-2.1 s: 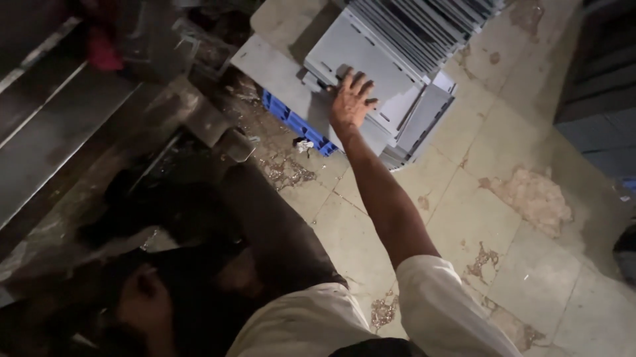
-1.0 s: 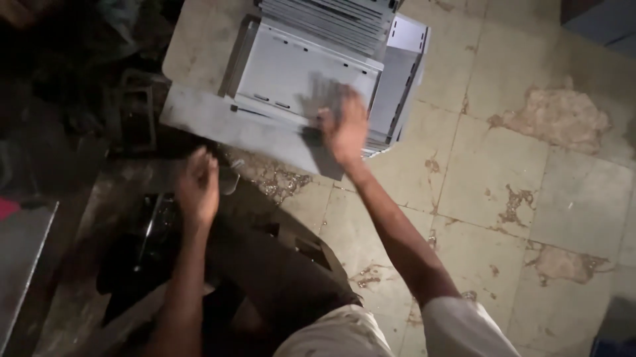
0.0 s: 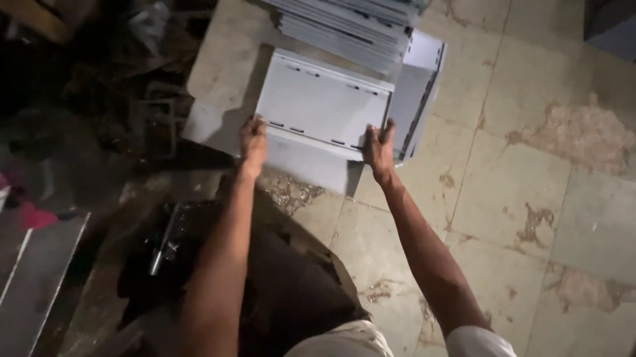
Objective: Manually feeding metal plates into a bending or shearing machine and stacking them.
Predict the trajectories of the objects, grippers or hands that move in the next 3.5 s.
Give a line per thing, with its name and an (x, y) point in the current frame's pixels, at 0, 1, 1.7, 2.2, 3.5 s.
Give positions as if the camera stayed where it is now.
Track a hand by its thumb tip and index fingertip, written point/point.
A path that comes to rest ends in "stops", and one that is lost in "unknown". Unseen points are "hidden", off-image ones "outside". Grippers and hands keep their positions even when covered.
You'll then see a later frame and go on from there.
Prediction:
grey slotted metal plate: (324, 105) (316, 114) (316, 126) (314, 136) (314, 136)
left hand: (259, 122)/(265, 129) (236, 252)/(232, 243) outside/(207, 351) outside outside
right hand: (369, 126)/(384, 119) (365, 134)/(383, 122) (318, 141)/(302, 115) (314, 134)/(323, 116) outside

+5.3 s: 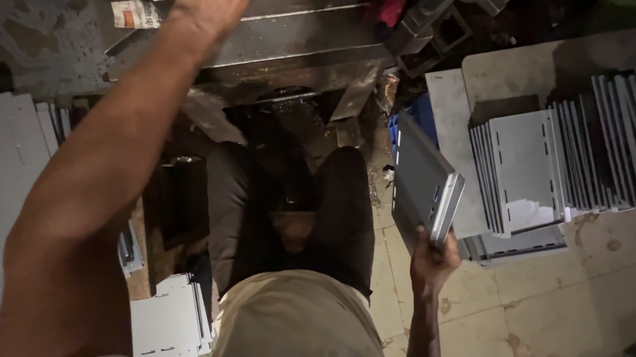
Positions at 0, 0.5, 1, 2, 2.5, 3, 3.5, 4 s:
grey slotted metal plate: (423, 183) (427, 181) (444, 194) (530, 170) (535, 163) (524, 166) (527, 186) (527, 186)
grey slotted metal plate: (18, 169) (18, 169) (18, 169) (18, 169) (18, 169) (18, 169) (18, 169) (4, 226)
right hand: (423, 230)/(430, 236) (425, 225)/(433, 230) (435, 237)/(446, 240) (496, 178)/(516, 173) (489, 168)/(506, 165) (477, 177)/(492, 168) (404, 165)/(414, 153) outside

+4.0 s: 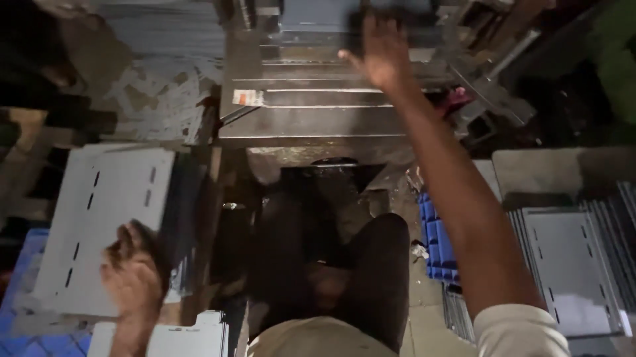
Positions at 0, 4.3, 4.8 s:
grey slotted metal plate: (107, 228) hidden (352, 44)
right hand: (340, 55)/(371, 15) (482, 231)/(497, 225) (346, 83)/(364, 57)

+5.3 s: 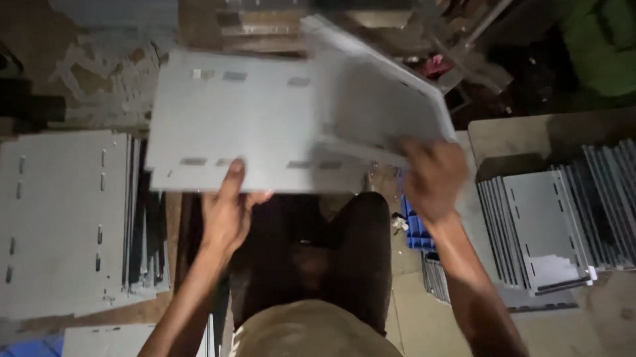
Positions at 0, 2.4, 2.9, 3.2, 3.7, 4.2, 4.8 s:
grey slotted metal plate: (380, 97) (562, 235) (535, 203) (531, 222) stops
grey slotted metal plate: (260, 124) outside outside outside outside (369, 110) (425, 184)
grey slotted metal plate: (60, 220) hidden hidden hidden (181, 199) (233, 106) (306, 10)
right hand: (408, 163)/(403, 140) (539, 255)/(544, 238) (479, 206)/(502, 202) (436, 194)/(446, 183) (274, 31)/outside (399, 179)/(409, 171) (432, 232)/(452, 234)

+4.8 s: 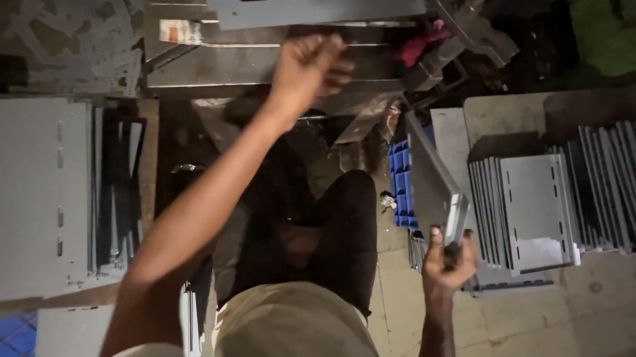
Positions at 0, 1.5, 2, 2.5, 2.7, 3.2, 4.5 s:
grey slotted metal plate: (435, 183) (459, 210) (571, 220) (546, 209) stops
grey slotted metal plate: (318, 12) (318, 12) (318, 12) (318, 12) hidden hidden (486, 146)
grey slotted metal plate: (42, 196) (42, 196) (42, 196) (42, 196) (42, 196) (58, 212) (311, 37)
left hand: (333, 36)/(342, 44) (305, 60)/(310, 28) unknown
right hand: (438, 231)/(460, 234) (454, 253)/(464, 243) (548, 227)/(553, 209) (424, 179)/(440, 166) (392, 181)/(401, 168) (342, 194)/(342, 183) (467, 208)/(502, 218)

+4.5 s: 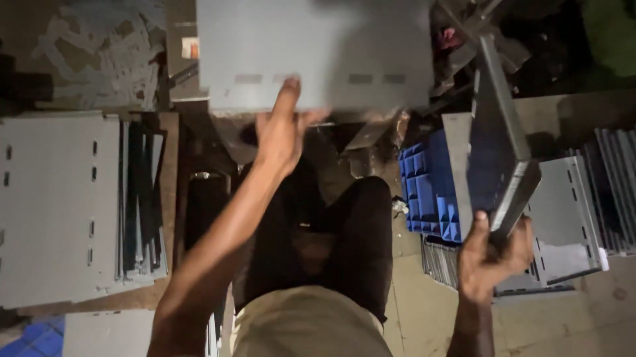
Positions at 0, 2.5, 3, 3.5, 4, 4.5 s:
grey slotted metal plate: (500, 149) (551, 223) (569, 222) (554, 229) stops
grey slotted metal plate: (316, 48) hidden hidden outside (319, 12) (478, 178)
grey slotted metal plate: (55, 208) hidden hidden hidden (217, 171) (323, 36)
left hand: (292, 81)/(298, 73) (202, 152)/(203, 153) unknown
right hand: (480, 213)/(518, 222) (528, 253)/(533, 235) (507, 221)/(528, 217) (374, 141)/(379, 120) (333, 58)/(322, 39) (480, 226)/(507, 228)

